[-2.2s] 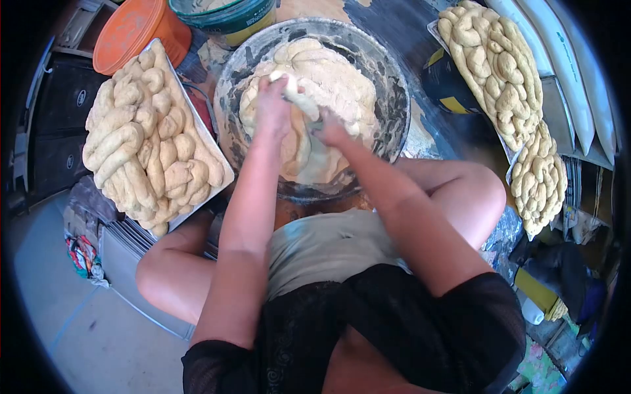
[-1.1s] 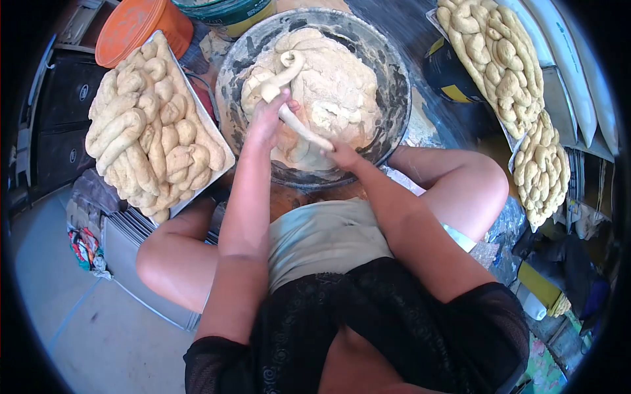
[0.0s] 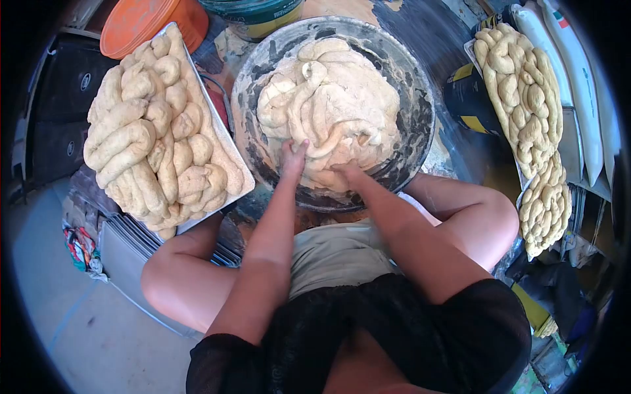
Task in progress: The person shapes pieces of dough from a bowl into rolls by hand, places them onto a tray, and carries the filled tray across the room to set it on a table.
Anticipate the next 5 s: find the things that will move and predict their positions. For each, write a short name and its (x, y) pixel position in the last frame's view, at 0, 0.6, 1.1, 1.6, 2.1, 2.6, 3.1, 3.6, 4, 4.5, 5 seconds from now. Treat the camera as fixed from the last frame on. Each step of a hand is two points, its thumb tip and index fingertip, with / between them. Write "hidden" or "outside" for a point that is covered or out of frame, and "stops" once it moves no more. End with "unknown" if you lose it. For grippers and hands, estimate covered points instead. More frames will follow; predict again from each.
floured dough rope: (314, 146) (314, 131) (326, 135) (336, 150) (446, 73) (331, 140) (355, 104) (299, 61) stops
floured dough rope: hidden hidden hidden hidden hidden hidden hidden hidden (332, 112) (322, 96) (336, 125)
left hand: (307, 139)/(290, 139) (341, 148)/(333, 125) (299, 133)/(285, 117) (323, 173)/(326, 141) (321, 144)/(314, 136) (332, 149)/(326, 138) (310, 160)/(303, 154) (311, 124)/(292, 110) (336, 144)/(328, 132) (297, 115)/(294, 92) (314, 150)/(304, 131)
right hand: (331, 167)/(336, 161) (320, 74)/(315, 73) (325, 180)/(309, 163) (347, 169)/(353, 149) (571, 86)/(567, 63) (334, 149)/(334, 136) (434, 50)/(422, 45) (339, 86)/(341, 71) (350, 128)/(350, 109) (359, 117)/(360, 105) (370, 87)/(369, 88)

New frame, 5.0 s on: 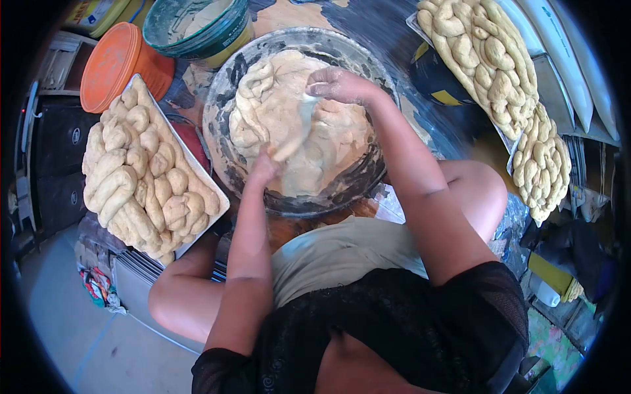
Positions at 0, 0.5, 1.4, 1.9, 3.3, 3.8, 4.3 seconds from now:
floured dough rope: (298, 133) (295, 147) (251, 89) stops
floured dough rope: hidden hidden hidden (335, 125) (270, 102) (265, 90) (265, 90)
left hand: (283, 161)/(272, 145) (281, 177)/(272, 156) (267, 125)/(257, 119) (306, 161)/(301, 152) (275, 138)/(264, 134) (293, 172)/(275, 153) (288, 161)/(274, 158)
right hand: (309, 90)/(312, 91) (315, 163)/(317, 137) (314, 124)/(311, 105) (348, 101)/(347, 94) (277, 90)/(271, 84) (318, 143)/(320, 122) (327, 143)/(332, 126)

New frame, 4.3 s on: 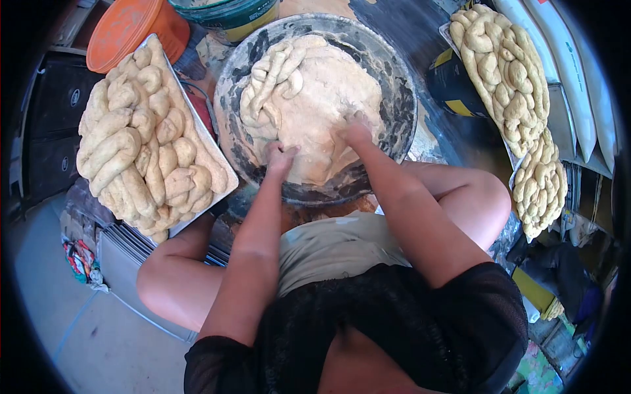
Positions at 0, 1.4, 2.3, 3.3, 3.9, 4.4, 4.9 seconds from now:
floured dough rope: hidden (313, 130) (321, 155) (313, 150) (337, 113) (307, 132) (268, 73)
left hand: (298, 146)/(282, 142) (305, 162)/(293, 139) (319, 161)/(317, 140) (309, 156)/(286, 130) (297, 159)/(283, 143) (313, 128)/(304, 113) (281, 135)/(273, 130)
right hand: (339, 133)/(347, 117) (341, 126)/(335, 105) (329, 167)/(326, 151) (322, 161)/(320, 135) (399, 98)/(402, 93) (321, 142)/(312, 129) (300, 91)/(308, 71)

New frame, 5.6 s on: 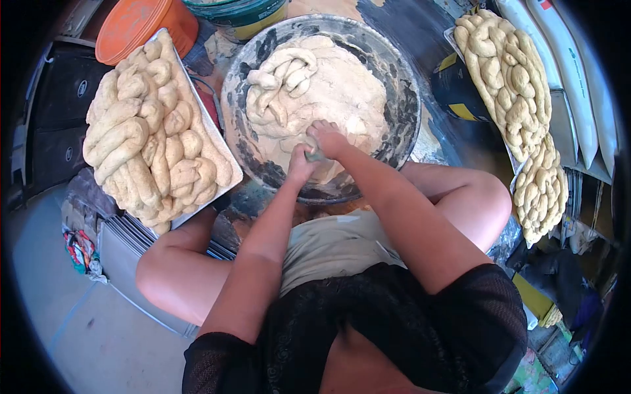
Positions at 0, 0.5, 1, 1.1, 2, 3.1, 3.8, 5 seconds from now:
floured dough rope: (314, 151) (315, 151) (298, 139) (298, 140) (317, 100) (270, 75) stops
long floured dough rope: hidden hidden hidden hidden hidden (302, 111) (328, 112) (316, 101)
left hand: (316, 160)/(309, 145) (310, 159)/(307, 148) (285, 145)/(289, 150) (290, 151)/(292, 158) (300, 117)/(283, 101) (308, 121)/(308, 109) (296, 170)/(291, 157) (287, 137)/(281, 138)
right hand: (318, 142)/(308, 128) (323, 158)/(316, 146) (323, 141)/(326, 118) (324, 158)/(325, 136) (355, 95)/(354, 85) (318, 144)/(319, 120) (354, 91)/(347, 95) (348, 62)/(353, 53)

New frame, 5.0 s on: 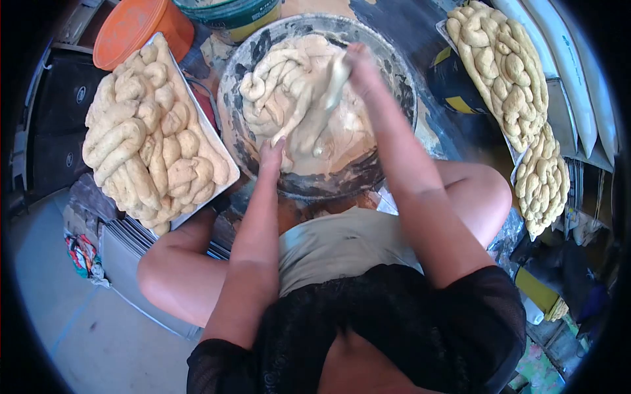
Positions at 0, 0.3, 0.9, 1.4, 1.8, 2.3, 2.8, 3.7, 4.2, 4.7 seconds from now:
floured dough rope: (265, 76) (265, 76) (265, 76) (265, 76) (265, 76) (265, 76) (265, 76) (265, 76) (265, 76) (280, 71)
long floured dough rope: (311, 98) (308, 90) (308, 90) (308, 95) (307, 102) (301, 89) (238, 114) (234, 117) (219, 105) (229, 116)
left hand: (284, 136)/(278, 136) (288, 144)/(280, 144) (295, 158)/(291, 152) (298, 155)/(291, 147) (304, 143)/(296, 130) (274, 90)/(281, 82) (143, 74)/(155, 68) (99, 148)/(138, 75) (207, 147)/(183, 53) (264, 114)/(260, 99)
right hand: (341, 58)/(346, 49) (353, 83)/(361, 75) (306, 175)/(307, 162) (314, 88)/(316, 88) (320, 109)/(307, 81) (300, 80)/(300, 69) (270, 151)/(266, 130) (301, 116)/(303, 107) (282, 133)/(282, 119) (298, 95)/(296, 78)

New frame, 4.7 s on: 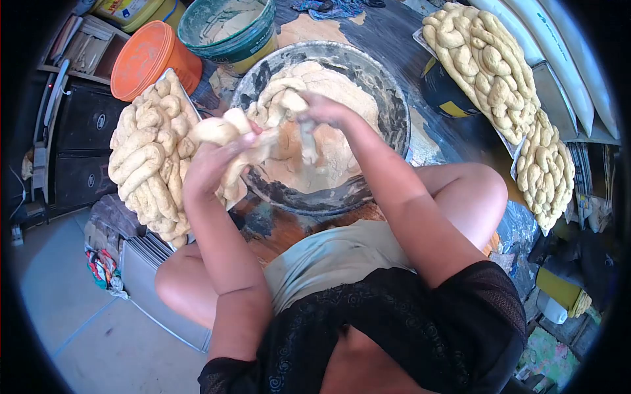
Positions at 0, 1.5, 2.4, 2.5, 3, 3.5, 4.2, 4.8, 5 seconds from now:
metal tray piled with dough ropes: (170, 163) (170, 163) (170, 163) (170, 163) (170, 163) (173, 161) (185, 168) (191, 173) (174, 169)
floured dough rope: (279, 98) (272, 103) (265, 96) (263, 96) (270, 127) (270, 127) (270, 127) hidden hidden
long floured dough rope: (235, 140) (263, 108) (261, 99) (260, 100) (262, 142) (262, 142) (262, 142) hidden hidden
left hand: (253, 133)/(253, 122) (303, 163)/(298, 166) (278, 115)/(250, 111) (276, 114)/(251, 111) (298, 170)/(286, 161) (194, 234)/(209, 229) (146, 241)/(156, 226) (159, 242)/(168, 235) (142, 250)/(152, 244)
right hand: (292, 118)/(291, 103) (337, 100)/(345, 87) (292, 84)/(284, 64) (284, 91)/(275, 72) (288, 150)/(285, 141) (228, 169)/(226, 169) (182, 77)/(194, 76) (195, 87)/(196, 94) (215, 56)/(219, 65)

